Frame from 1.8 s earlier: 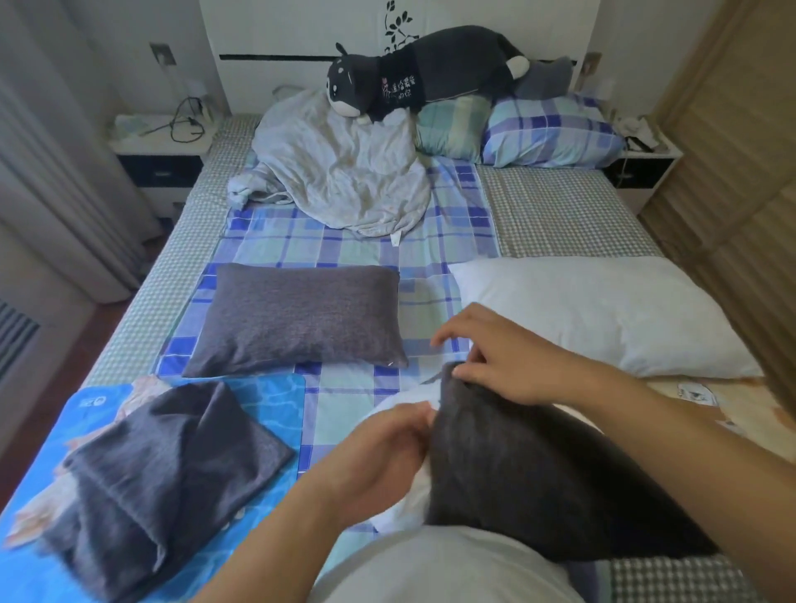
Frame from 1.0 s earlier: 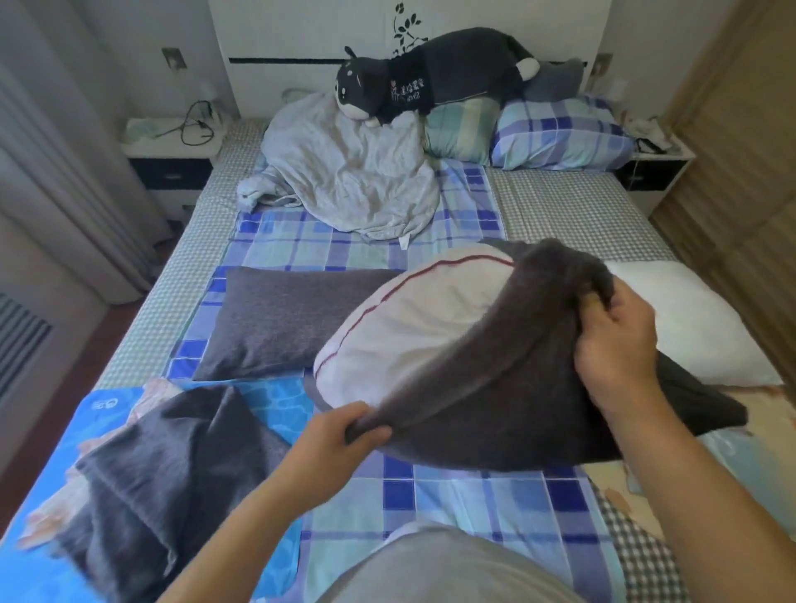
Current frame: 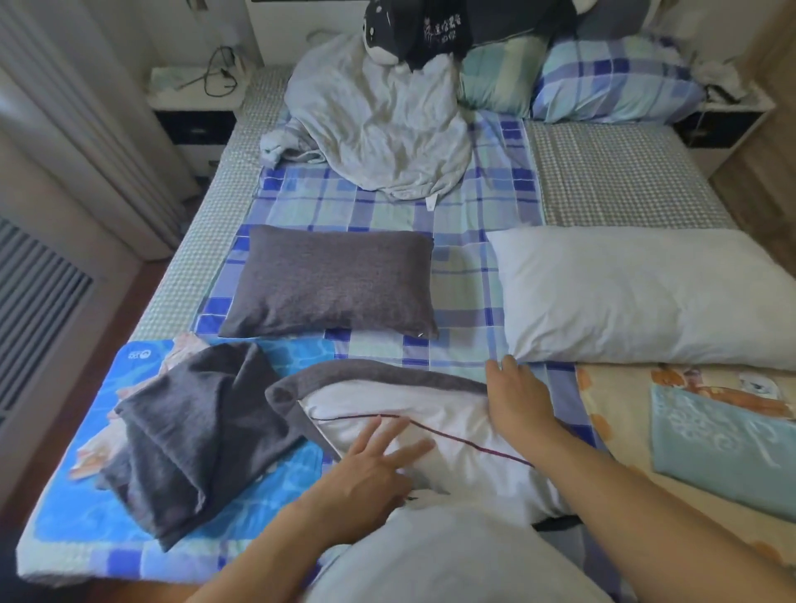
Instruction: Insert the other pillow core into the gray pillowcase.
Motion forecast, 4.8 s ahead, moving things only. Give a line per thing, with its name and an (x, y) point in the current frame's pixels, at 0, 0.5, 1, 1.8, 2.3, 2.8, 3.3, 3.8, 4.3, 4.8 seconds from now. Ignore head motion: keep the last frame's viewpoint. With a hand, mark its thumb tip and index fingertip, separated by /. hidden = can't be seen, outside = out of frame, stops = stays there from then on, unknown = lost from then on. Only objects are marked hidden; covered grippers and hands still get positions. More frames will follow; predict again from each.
gray zippered pillowcase: (398, 377) (439, 406) (448, 400) (427, 339) (416, 497) (440, 390) (441, 369) (484, 479) (434, 517) (408, 413)
white pillow core with red piping: (429, 441) (457, 449) (458, 456) (443, 417) (451, 439) (422, 432) (431, 420) (418, 403) (450, 479) (439, 479)
left hand: (403, 499)/(409, 491) (458, 488)/(445, 488) (385, 393)/(387, 373) (334, 374)/(344, 381) (404, 406)/(405, 393) (527, 443)/(576, 413) (542, 475)/(555, 461) (437, 493)/(436, 493) (409, 493)/(405, 488) (419, 510)/(422, 511)
right hand: (505, 390)/(494, 368) (503, 398)/(497, 379) (516, 389)/(507, 382) (571, 336)/(567, 355) (564, 399)/(560, 404) (606, 413)/(595, 405) (608, 410)/(602, 417) (479, 401)/(467, 375) (532, 453)/(519, 465) (447, 398)/(445, 404)

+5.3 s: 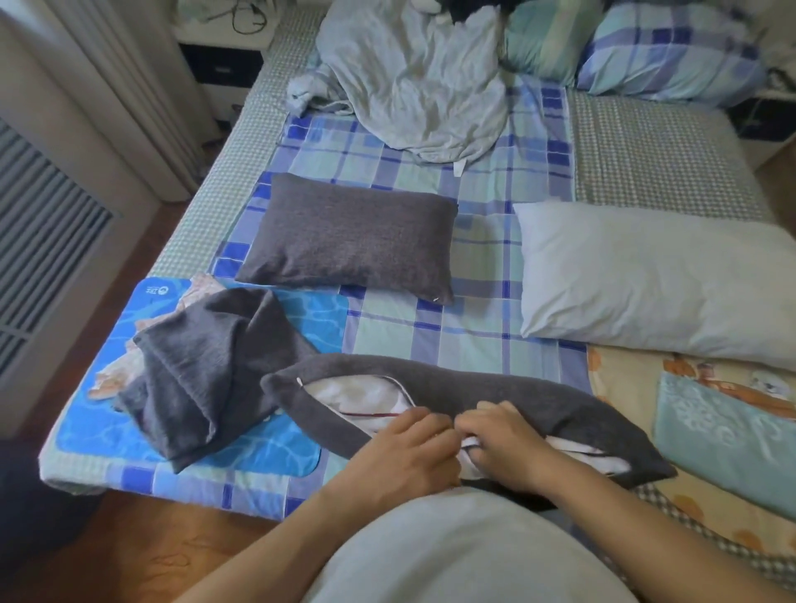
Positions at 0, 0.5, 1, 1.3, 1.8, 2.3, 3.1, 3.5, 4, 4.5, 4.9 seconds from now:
gray zippered pillowcase: (466, 395) (426, 443) (452, 383) (415, 387) (395, 434) (393, 443) (380, 448) (391, 449) (385, 447) (324, 433) (345, 417)
white pillow core with red piping: (392, 404) (401, 419) (465, 409) (425, 413) (413, 394) (409, 406) (402, 398) (413, 403) (404, 398) (319, 393) (363, 368)
left hand: (458, 461)/(444, 467) (393, 423)/(367, 427) (307, 440)/(308, 445) (273, 444)/(274, 414) (267, 450)/(268, 414) (259, 453)/(247, 427) (255, 422)/(249, 429) (259, 436)/(244, 441) (257, 425)/(240, 434) (193, 422)/(174, 421) (200, 431)/(199, 423)
right hand: (464, 442)/(465, 449) (444, 433)/(432, 415) (305, 469)/(299, 447) (290, 489)/(279, 466) (253, 425)/(259, 434) (249, 430)/(237, 429) (258, 399)/(261, 399) (263, 422)/(270, 430) (255, 401)/(268, 405) (388, 339)/(388, 348) (236, 401)/(246, 428)

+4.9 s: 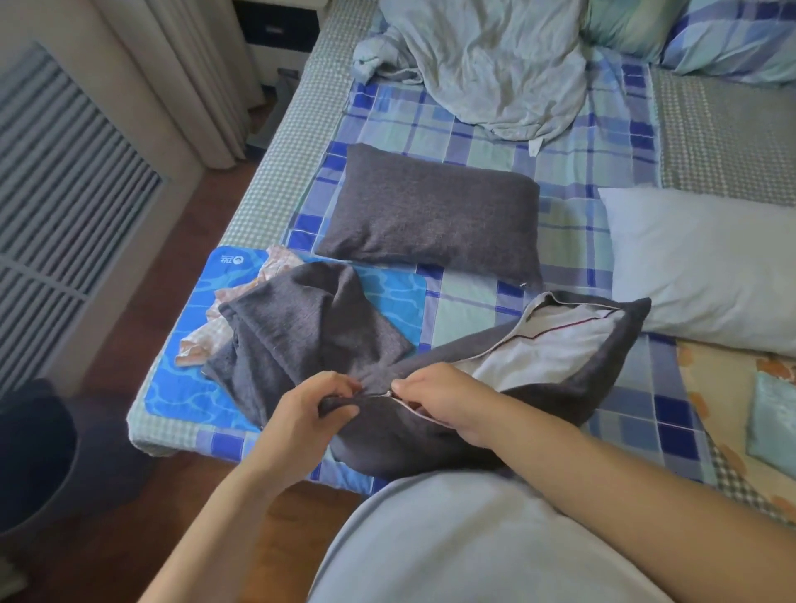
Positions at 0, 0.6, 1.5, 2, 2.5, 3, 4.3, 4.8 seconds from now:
gray zippered pillowcase: (510, 404) (511, 420) (510, 420) (509, 421) (511, 418) (508, 422) (461, 414) (482, 429)
white pillow core with red piping: (529, 354) (530, 369) (528, 370) (532, 371) (535, 368) (531, 372) (558, 346) (583, 369)
left hand: (353, 409)/(356, 401) (357, 427)/(352, 429) (365, 429)/(353, 420) (373, 420)/(360, 416) (374, 420)/(361, 416) (366, 418)/(354, 428) (443, 395)/(445, 379) (488, 407)/(484, 401)
right hand: (390, 381)/(397, 408) (376, 405)/(387, 401) (383, 400)/(386, 404) (375, 405)/(385, 412) (383, 396)/(377, 401) (367, 397)/(355, 401) (492, 371)/(479, 374) (505, 398)/(495, 400)

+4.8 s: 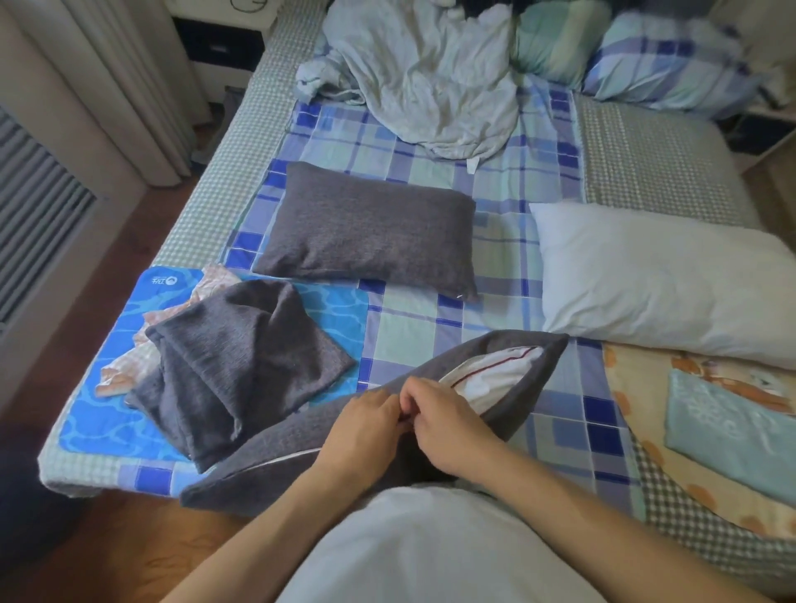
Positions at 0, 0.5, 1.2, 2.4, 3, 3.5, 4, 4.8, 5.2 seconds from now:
gray zippered pillowcase: (398, 441) (406, 434) (407, 424) (403, 418) (402, 416) (345, 425) (349, 424) (384, 409) (408, 320)
white pillow core with red piping: (491, 377) (517, 343) (509, 361) (502, 377) (514, 348) (514, 340) (531, 332) hidden hidden
left hand: (406, 419)/(404, 413) (414, 407)/(404, 408) (448, 397)/(444, 403) (452, 408)/(457, 412) (444, 388)/(452, 395) (464, 387)/(460, 394) (470, 381)/(460, 382) (401, 434)/(380, 392) (353, 241)/(349, 249)
right hand: (418, 409)/(406, 412) (475, 382)/(464, 374) (517, 401)/(486, 384) (548, 334)/(544, 325) (459, 392)/(468, 398) (473, 386)/(468, 388) (504, 365)/(503, 358) (506, 386)/(487, 326) (550, 236)/(546, 247)

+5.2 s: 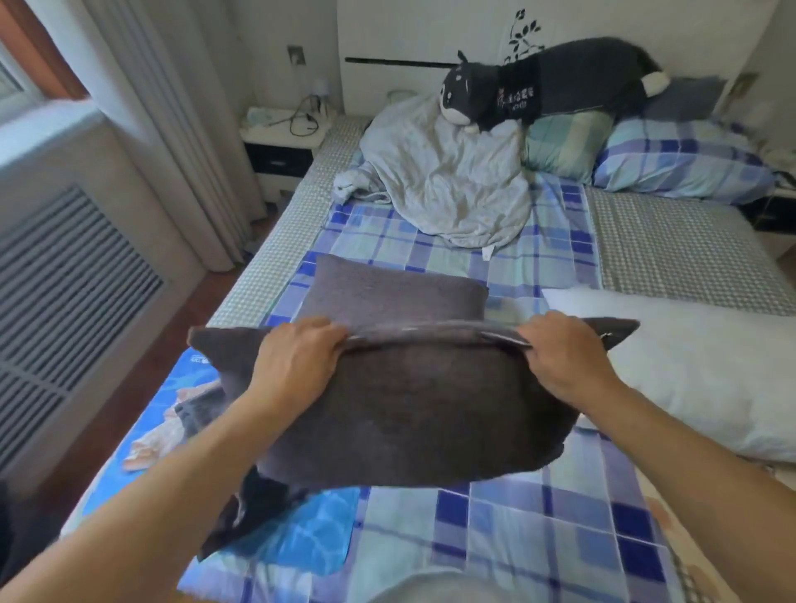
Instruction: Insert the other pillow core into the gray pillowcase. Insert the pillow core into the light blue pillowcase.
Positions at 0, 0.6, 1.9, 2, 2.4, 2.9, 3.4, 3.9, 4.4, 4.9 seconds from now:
gray zippered pillowcase: (417, 404) (437, 275) stops
plain white pillow core: (690, 373) (690, 373) (775, 375) (784, 390) (635, 500) (662, 560) (633, 586) (613, 594) stops
light blue printed pillowcase: (777, 510) (777, 510) (777, 510) (777, 510) (777, 510) (777, 510) (777, 510) outside (644, 518) (643, 522)
left hand: (341, 340)/(338, 346) (365, 383)/(374, 372) (635, 381)/(642, 381) (673, 406)/(673, 413) (496, 477)/(476, 456) (650, 453)/(619, 421) (651, 602)/(651, 558) (640, 582)/(642, 545) (552, 509)/(556, 501) (556, 522)/(554, 511)
right hand: (529, 334)/(527, 344) (513, 397)/(505, 387) outside outside (766, 432)/(773, 425) outside (786, 514)/(779, 473) outside (596, 586)/(576, 543) (710, 522)/(700, 533)

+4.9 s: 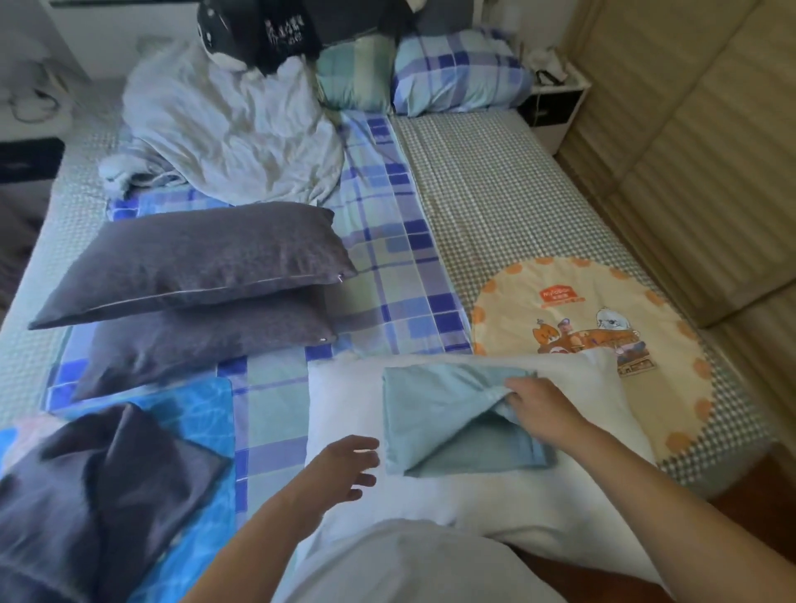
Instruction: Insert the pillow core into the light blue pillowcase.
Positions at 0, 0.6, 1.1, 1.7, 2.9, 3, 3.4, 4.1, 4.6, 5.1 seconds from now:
light blue printed pillowcase: (460, 419) (478, 154) (446, 95) (426, 66) outside outside outside (563, 159) (464, 434) (438, 441)
left hand: (380, 461)/(383, 448) outside unknown
right hand: (506, 395)/(501, 407) outside unknown

